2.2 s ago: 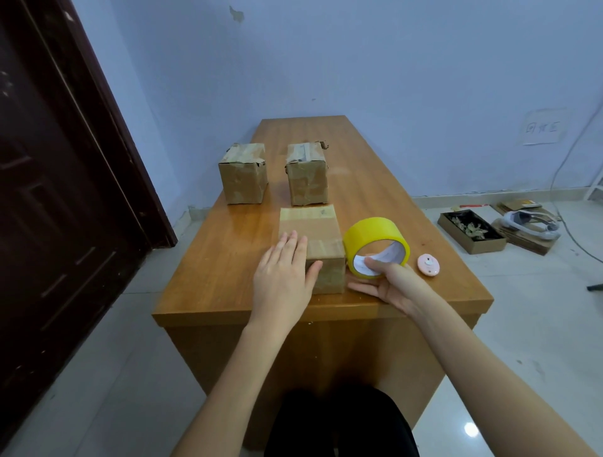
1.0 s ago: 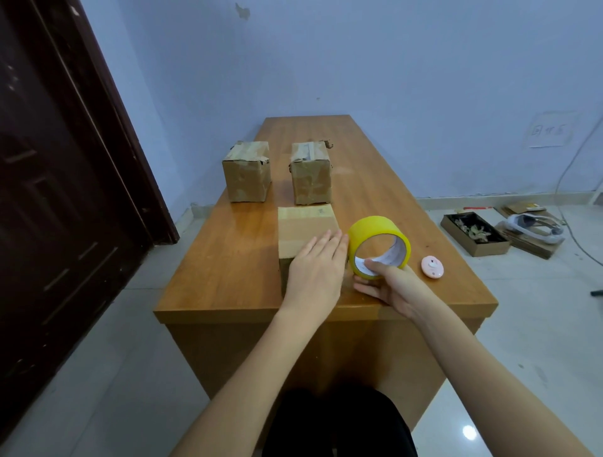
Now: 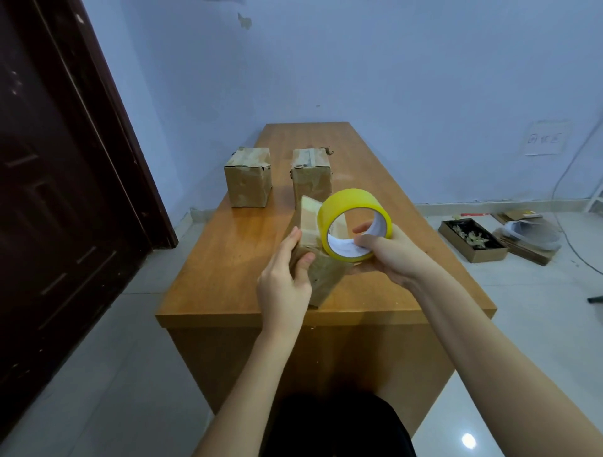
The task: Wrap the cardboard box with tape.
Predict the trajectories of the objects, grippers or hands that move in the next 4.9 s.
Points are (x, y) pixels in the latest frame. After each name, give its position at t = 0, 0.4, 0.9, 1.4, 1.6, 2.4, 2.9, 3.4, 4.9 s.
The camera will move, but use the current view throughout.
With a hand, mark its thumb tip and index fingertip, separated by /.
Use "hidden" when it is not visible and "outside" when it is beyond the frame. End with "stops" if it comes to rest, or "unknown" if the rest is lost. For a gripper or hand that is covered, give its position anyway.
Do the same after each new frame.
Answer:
small brown cardboard box: (317, 253) (308, 255) (297, 256) (297, 255) (298, 255) (297, 254) (299, 251) (298, 252) (312, 241)
yellow tape roll: (354, 225) (327, 219) (323, 220) (335, 219) (335, 222) (350, 227) (350, 227) (356, 253) (364, 234)
left hand: (309, 253)/(297, 229) (292, 256)/(282, 232) (279, 264)/(271, 242) (281, 263)/(272, 241) (281, 264)/(273, 244) (282, 261)/(273, 242) (299, 260)/(292, 231) (304, 262)/(291, 240) (340, 269)/(322, 228)
right hand: (351, 237)/(354, 232) (320, 236)/(332, 225) (338, 229)/(335, 224) (329, 231)/(325, 237) (334, 235)/(328, 235) (347, 241)/(344, 236) (345, 240)/(339, 237) (350, 267)/(346, 265) (346, 245)/(340, 244)

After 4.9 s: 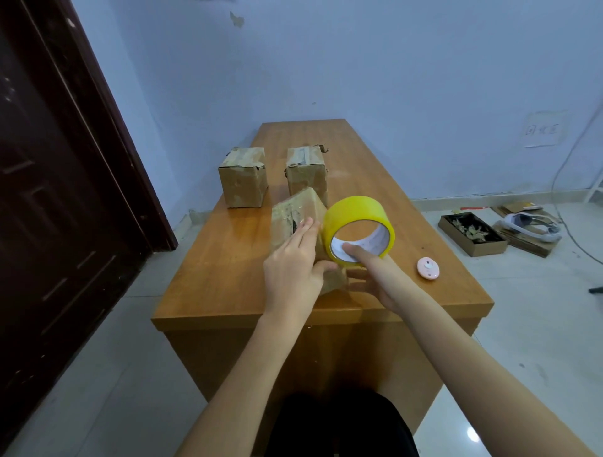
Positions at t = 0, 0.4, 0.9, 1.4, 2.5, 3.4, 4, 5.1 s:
small brown cardboard box: (305, 240) (298, 248) (286, 256) (289, 257) (296, 254) (297, 251) stops
yellow tape roll: (358, 232) (342, 232) (315, 228) (314, 224) (323, 223) (354, 231) (360, 256) (359, 257)
left hand: (335, 268)/(315, 227) (311, 252)/(280, 216) (287, 259)/(250, 224) (283, 265)/(256, 239) (290, 269)/(285, 245) (288, 269)/(286, 243) (300, 262)/(289, 233) (325, 271)/(320, 227)
right hand: (340, 243)/(334, 243) (342, 243)/(341, 234) (327, 226)/(324, 226) (329, 228)/(328, 224) (328, 233)/(325, 234) (351, 242)/(349, 241) (355, 267)/(359, 269) (354, 268)/(356, 270)

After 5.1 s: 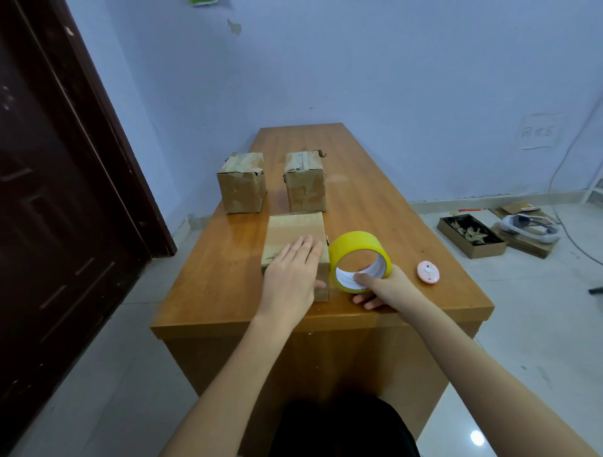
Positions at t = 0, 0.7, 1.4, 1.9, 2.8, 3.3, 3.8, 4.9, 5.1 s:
small brown cardboard box: (296, 253) (304, 252) (311, 255) (295, 258) (298, 254) (299, 251) (295, 249) (295, 245) (316, 255)
yellow tape roll: (359, 262) (353, 233) (341, 221) (306, 221) (333, 219) (366, 239) (352, 252) (336, 226) (328, 220)
left hand: (325, 277)/(319, 233) (318, 261)/(290, 230) (319, 259)/(299, 234) (302, 269)/(274, 249) (320, 264)/(290, 224) (317, 270)/(291, 238) (310, 271)/(290, 241) (322, 251)/(297, 204) (332, 262)/(292, 211)
right hand: (354, 273)/(356, 275) (350, 247)/(351, 240) (351, 219)/(345, 220) (318, 233)/(311, 227) (337, 232)/(336, 231) (380, 247)/(378, 248) (352, 266)/(353, 264) (330, 244)/(324, 249) (338, 232)/(334, 230)

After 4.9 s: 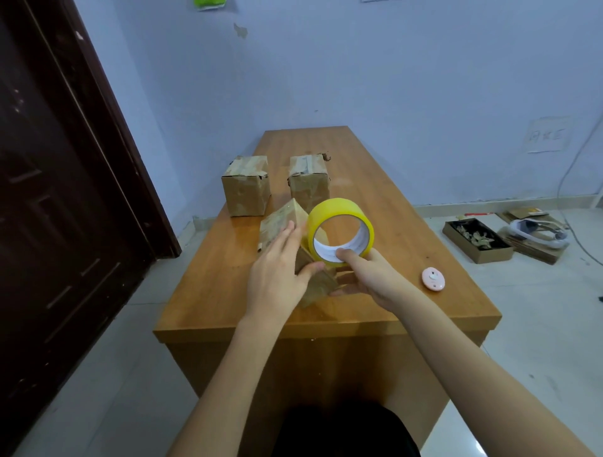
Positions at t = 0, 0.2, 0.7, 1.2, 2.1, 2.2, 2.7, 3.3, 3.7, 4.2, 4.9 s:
small brown cardboard box: (299, 251) (319, 261) (320, 267) (321, 266) (324, 263) (324, 262) (328, 263) (331, 260) stops
yellow tape roll: (340, 232) (332, 226) (333, 238) (334, 235) (358, 233) (357, 233) (363, 232) (394, 246) (395, 249) (395, 267) (391, 268)
left hand: (326, 257)/(301, 209) (336, 268)/(295, 216) (319, 277)/(282, 251) (314, 290)/(298, 262) (322, 275)/(309, 243) (322, 275)/(310, 243) (322, 285)/(311, 253) (328, 272)/(318, 238) (327, 272)/(319, 239) (334, 276)/(329, 240) (331, 281)/(343, 251)
right hand: (334, 250)/(327, 254) (342, 238)/(338, 236) (348, 235)/(356, 236) (344, 242)/(348, 242) (363, 245)/(360, 245) (369, 244)/(367, 238) (375, 244)/(373, 239) (409, 258)/(404, 251) (411, 259)/(408, 253) (402, 279)/(399, 271) (397, 276)/(393, 268)

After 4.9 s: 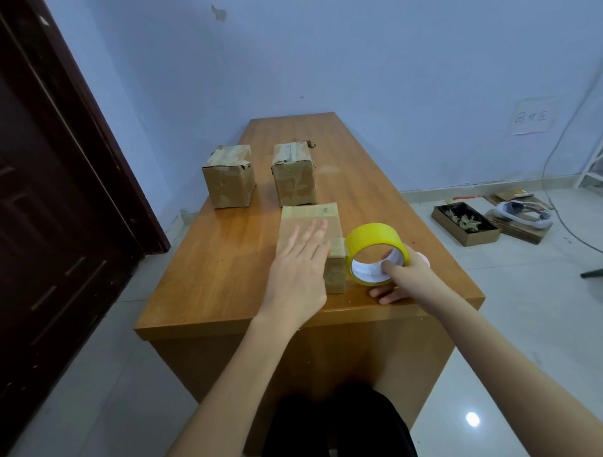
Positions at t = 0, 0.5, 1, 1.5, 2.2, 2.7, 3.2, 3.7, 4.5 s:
small brown cardboard box: (312, 246) (311, 245) (310, 246) (304, 239) (299, 243) (297, 244) (289, 245) (311, 249) (326, 247)
yellow tape roll: (376, 254) (376, 255) (376, 255) (372, 236) (349, 217) (345, 219) (326, 214) (342, 212) (391, 241)
left hand: (315, 270)/(326, 240) (324, 277)/(341, 233) (332, 285)/(339, 247) (337, 269)/(334, 232) (299, 245)/(289, 216) (288, 250)/(277, 224) (281, 244)/(276, 209) (296, 264)/(295, 228) (320, 246)/(315, 213)
right hand: (383, 262)/(379, 255) (381, 263)/(379, 260) (380, 263)/(377, 262) (360, 249)/(360, 248) (360, 226)/(356, 223) (357, 226)/(356, 225) (320, 230)/(326, 227) (351, 224)/(349, 216) (384, 259)/(382, 255)

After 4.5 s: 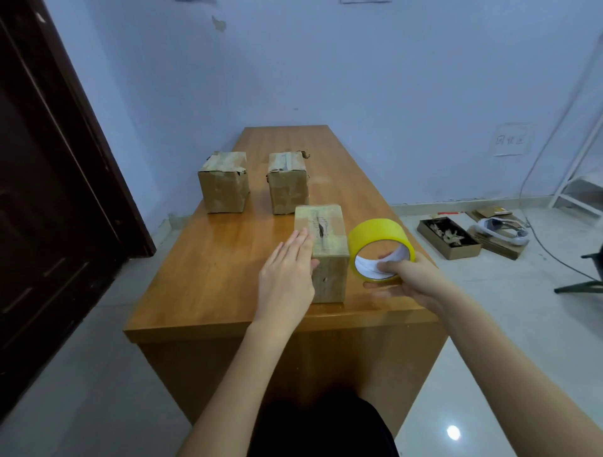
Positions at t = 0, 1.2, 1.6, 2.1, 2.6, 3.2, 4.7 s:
small brown cardboard box: (320, 253) (311, 247) (306, 245) (326, 257) (313, 264) (320, 259) (318, 254)
yellow tape roll: (381, 250) (371, 245) (356, 243) (350, 229) (316, 231) (361, 228) (372, 263)
left hand: (314, 252)/(310, 220) (330, 275)/(329, 238) (316, 247)/(307, 211) (323, 252)/(314, 214) (301, 268)/(289, 250) (303, 274)/(294, 246) (321, 269)/(318, 233)
right hand: (374, 266)/(372, 263) (359, 258)/(358, 258) (353, 258)/(347, 253) (365, 230)/(361, 231) (328, 240)/(337, 236) (381, 228)/(379, 222) (353, 280)/(351, 258)

